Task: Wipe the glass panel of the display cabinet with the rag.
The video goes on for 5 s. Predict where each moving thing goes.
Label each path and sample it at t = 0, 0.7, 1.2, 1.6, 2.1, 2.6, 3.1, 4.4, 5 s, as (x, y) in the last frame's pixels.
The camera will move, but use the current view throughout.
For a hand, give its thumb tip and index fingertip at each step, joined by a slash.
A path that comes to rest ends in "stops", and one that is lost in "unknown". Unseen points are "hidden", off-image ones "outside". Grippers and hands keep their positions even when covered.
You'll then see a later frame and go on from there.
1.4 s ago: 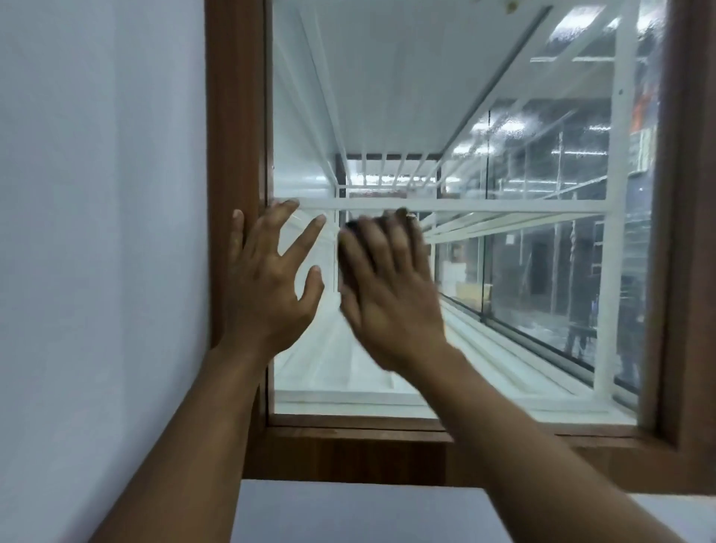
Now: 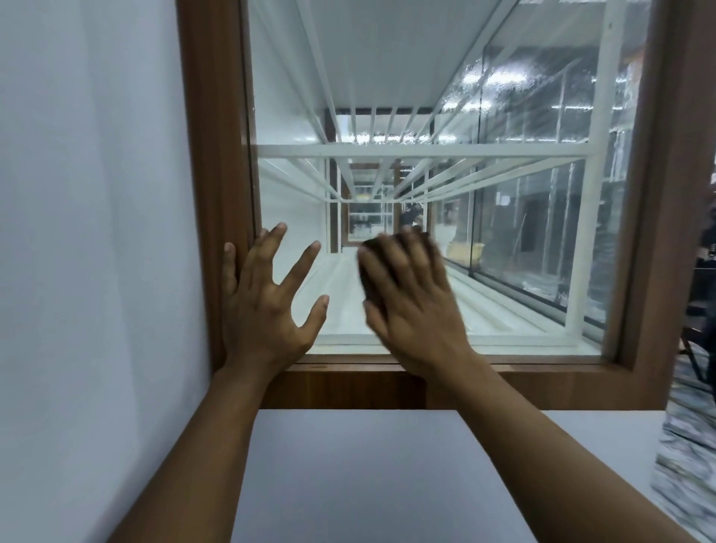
dark brown rag: (393, 264) (410, 248) (340, 271) (323, 59) outside outside outside (281, 37) (280, 165)
left hand: (321, 290)/(309, 239) (325, 288)/(313, 242) (290, 253)/(276, 198) (274, 140)/(262, 74) outside outside outside (227, 102)/(222, 54) (228, 182)/(228, 138)
right hand: (380, 285)/(386, 233) (395, 277)/(394, 224) (324, 301)/(321, 251) (301, 89)/(302, 26) outside outside outside (265, 82)/(262, 37) (267, 223)/(266, 173)

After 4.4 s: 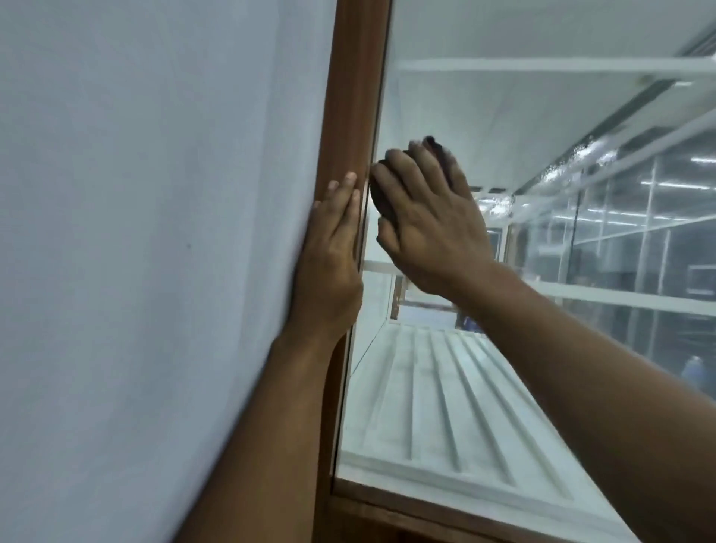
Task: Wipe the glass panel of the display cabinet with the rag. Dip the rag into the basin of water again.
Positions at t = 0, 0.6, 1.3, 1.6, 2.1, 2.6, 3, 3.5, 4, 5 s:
dark brown rag: (407, 177) (385, 291) (386, 385) (396, 336) (377, 352) (407, 409) (431, 358) (516, 98) (514, 68) outside
left hand: (347, 231)/(351, 189) (334, 304)/(341, 262) (342, 366)/(338, 327) (341, 367)/(340, 330) (336, 370)/(339, 332) (350, 369)/(350, 331) (389, 324)/(399, 287) (466, 80)/(478, 41) (474, 88)/(485, 40) outside
right hand: (386, 216)/(388, 172) (363, 347)/(369, 295) (377, 423)/(368, 371) (372, 384)/(373, 333) (357, 376)/(371, 326) (382, 437)/(391, 384) (405, 365)/(419, 322) (493, 129)/(505, 67) (531, 68)/(519, 54) unknown

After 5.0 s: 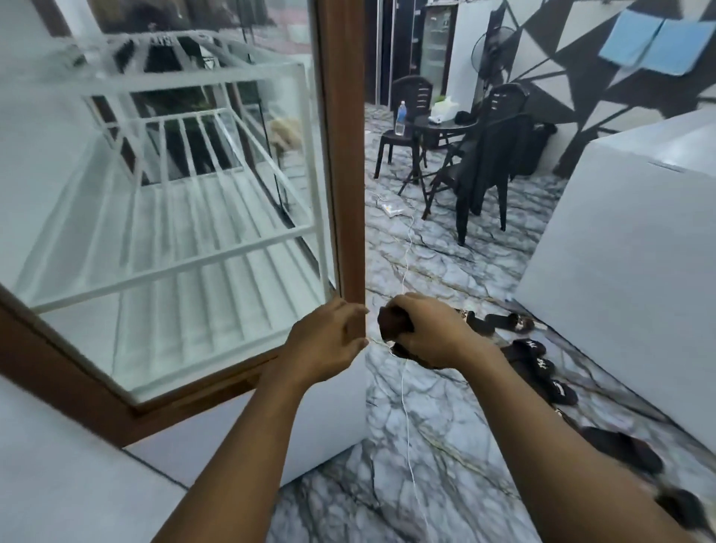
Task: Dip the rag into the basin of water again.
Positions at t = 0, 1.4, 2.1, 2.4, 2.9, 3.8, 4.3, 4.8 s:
dark brown rag: (393, 324) (450, 197) (412, 153) (382, 142) (347, 130) (305, 112) (294, 114) (294, 117)
left hand: (375, 340)/(374, 309) (439, 202)/(427, 194) (404, 159)/(395, 155) (371, 147)/(365, 143) (337, 132)/(332, 128) (300, 113)/(295, 110) (293, 115)/(289, 114) (292, 118)/(291, 117)
right hand: (398, 336)/(391, 315) (459, 197)/(449, 195) (419, 153)/(412, 154) (387, 140)/(381, 140) (352, 130)/(346, 130) (308, 112)/(303, 112) (295, 115)/(292, 114) (291, 114)/(292, 114)

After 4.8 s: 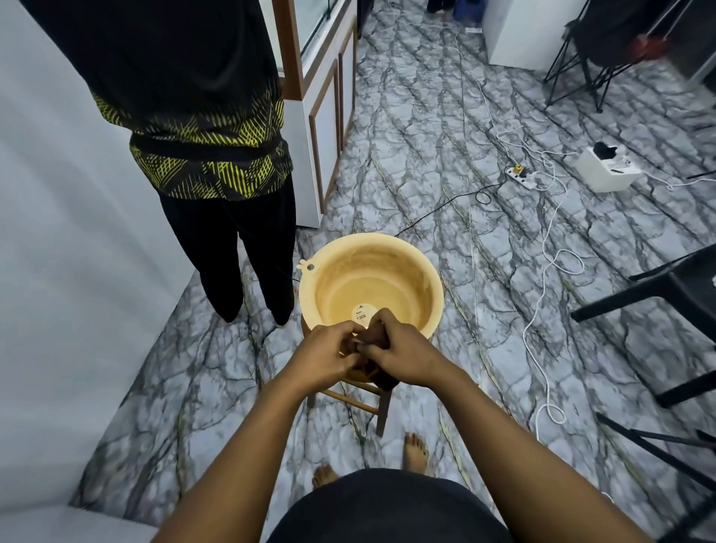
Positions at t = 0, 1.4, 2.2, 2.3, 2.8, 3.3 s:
left hand: (358, 355)/(366, 332) (329, 331)/(339, 335) (317, 324)/(331, 325) (318, 321)/(332, 321) (321, 310)/(328, 304) (306, 321)/(327, 314)
right hand: (363, 343)/(371, 330) (392, 331)/(417, 345) (426, 344)/(405, 322) (427, 340)/(402, 318) (420, 327)/(401, 321) (427, 335)/(408, 334)

